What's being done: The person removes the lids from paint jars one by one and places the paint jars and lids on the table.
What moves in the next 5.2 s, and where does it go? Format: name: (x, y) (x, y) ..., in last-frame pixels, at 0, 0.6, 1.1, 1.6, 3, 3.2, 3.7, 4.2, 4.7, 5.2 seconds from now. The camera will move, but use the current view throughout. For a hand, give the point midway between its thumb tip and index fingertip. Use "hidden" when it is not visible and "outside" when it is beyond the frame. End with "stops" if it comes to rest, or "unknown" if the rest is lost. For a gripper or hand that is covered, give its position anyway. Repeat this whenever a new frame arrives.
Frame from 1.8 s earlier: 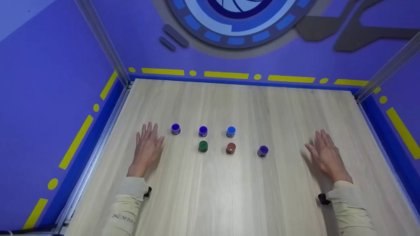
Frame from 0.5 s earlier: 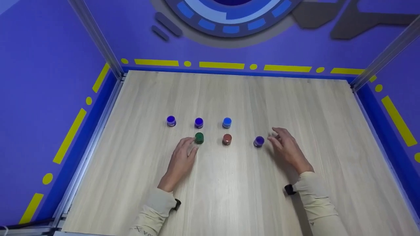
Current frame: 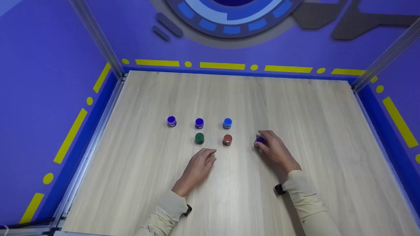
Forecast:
purple paint jar: (259, 142) (252, 150) (239, 160) (228, 167) (223, 170) stops
clear lid with purple paint: (260, 140) (253, 148) (241, 158) (229, 165) (224, 168) stops
left hand: (218, 156) (226, 160) (227, 165) (225, 169) (229, 172) stops
right hand: (259, 140) (251, 151) (240, 161) (231, 165) (225, 169) (225, 170) (232, 165) (225, 170) stops

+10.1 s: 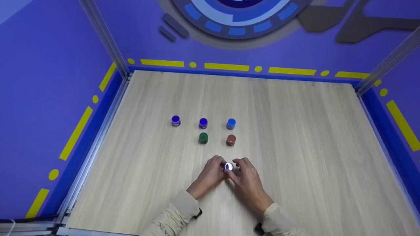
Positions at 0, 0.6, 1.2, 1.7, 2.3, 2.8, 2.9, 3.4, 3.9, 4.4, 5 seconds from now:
clear lid with purple paint: (228, 167) (228, 167) (228, 167) (229, 167) (228, 167) (228, 167) (228, 167) (228, 167) (242, 162) (266, 155) (292, 152)
left hand: (228, 171) (228, 171) (229, 173) (228, 171) (227, 171) (226, 171) (226, 172) (227, 172) (230, 172) (231, 172) (237, 170)
right hand: (232, 168) (229, 170) (229, 169) (231, 167) (229, 170) (229, 169) (228, 169) (229, 168) (240, 164) (267, 158) (295, 153)

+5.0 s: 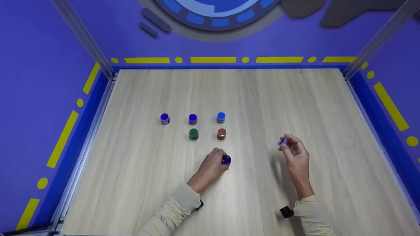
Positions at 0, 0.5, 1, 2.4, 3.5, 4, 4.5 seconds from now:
purple paint jar: (226, 160) (239, 154) (250, 146) (260, 127) (265, 121) (268, 119) (269, 119)
clear lid with purple paint: (282, 142) (297, 138) (303, 135) (299, 130) (289, 123) (284, 122) (281, 121)
left hand: (230, 164) (242, 157) (252, 150) (262, 132) (267, 125) (270, 124) (270, 123)
right hand: (286, 142) (300, 138) (306, 136) (301, 132) (291, 125) (286, 125) (283, 124)

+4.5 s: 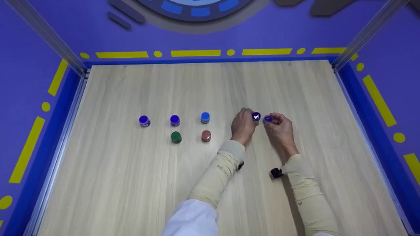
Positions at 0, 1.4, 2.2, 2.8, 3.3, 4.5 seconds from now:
reddish-brown paint jar: (206, 136) (206, 136) (206, 136) (206, 136) (206, 136) (213, 147)
left hand: (257, 122) (258, 121) (253, 120) (228, 130) (206, 137) (217, 150)

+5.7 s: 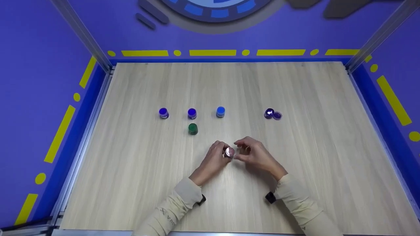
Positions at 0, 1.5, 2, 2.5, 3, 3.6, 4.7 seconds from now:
right hand: (237, 153) (227, 157) stops

